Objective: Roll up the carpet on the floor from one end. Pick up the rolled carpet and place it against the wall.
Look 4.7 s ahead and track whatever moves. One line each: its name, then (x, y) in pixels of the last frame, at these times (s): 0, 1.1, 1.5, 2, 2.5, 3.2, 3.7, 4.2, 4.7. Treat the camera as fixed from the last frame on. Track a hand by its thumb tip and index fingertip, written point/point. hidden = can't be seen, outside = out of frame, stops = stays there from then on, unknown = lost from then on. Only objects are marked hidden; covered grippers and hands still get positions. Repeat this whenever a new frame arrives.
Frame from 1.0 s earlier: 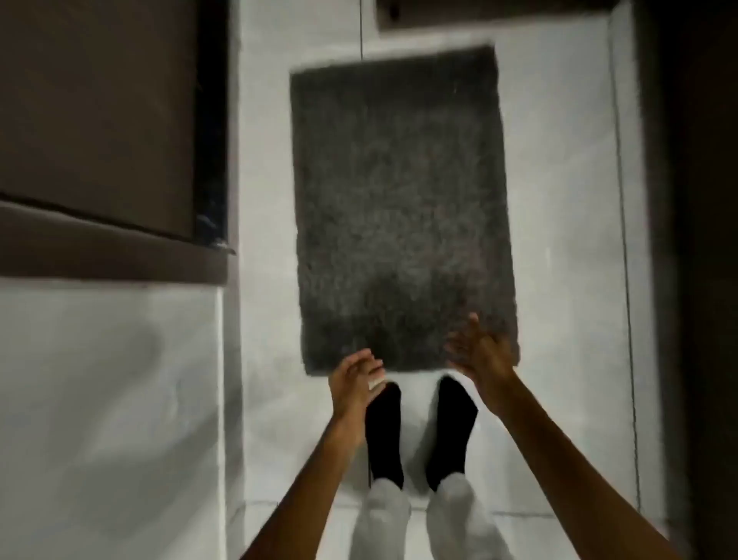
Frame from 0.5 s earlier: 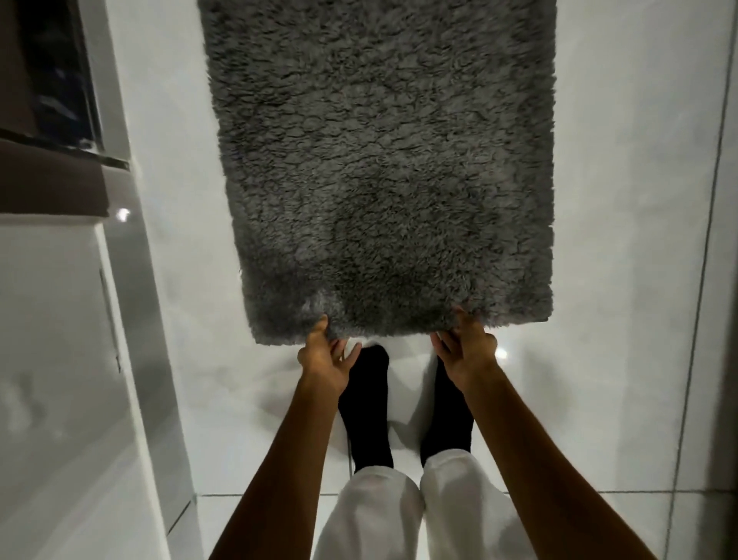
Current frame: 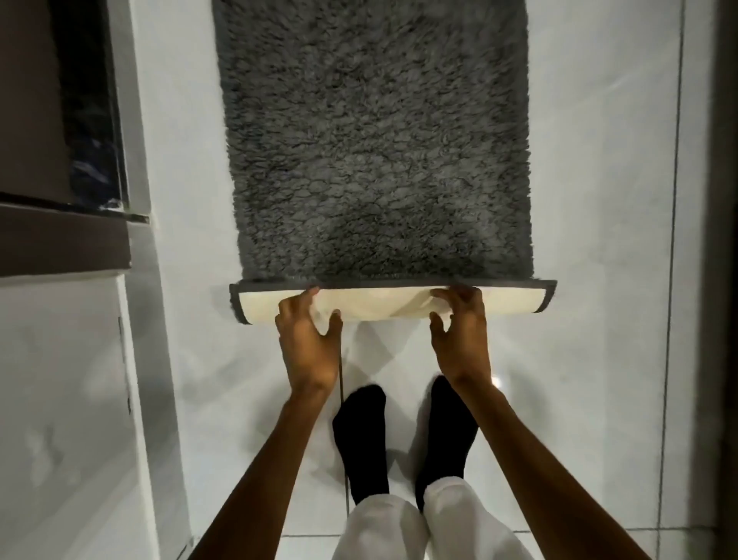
gray shaggy carpet with cream backing: (383, 156) (379, 117) (368, 63) (372, 0) outside outside outside outside outside
left hand: (336, 314)/(317, 292) (360, 227)/(330, 189) (360, 227)/(333, 178) (367, 129)/(347, 89) outside outside outside outside outside
right hand: (434, 317)/(437, 293) (401, 280)/(425, 233) (378, 190)/(415, 145) (368, 90)/(403, 55) (379, 58)/outside outside outside outside outside

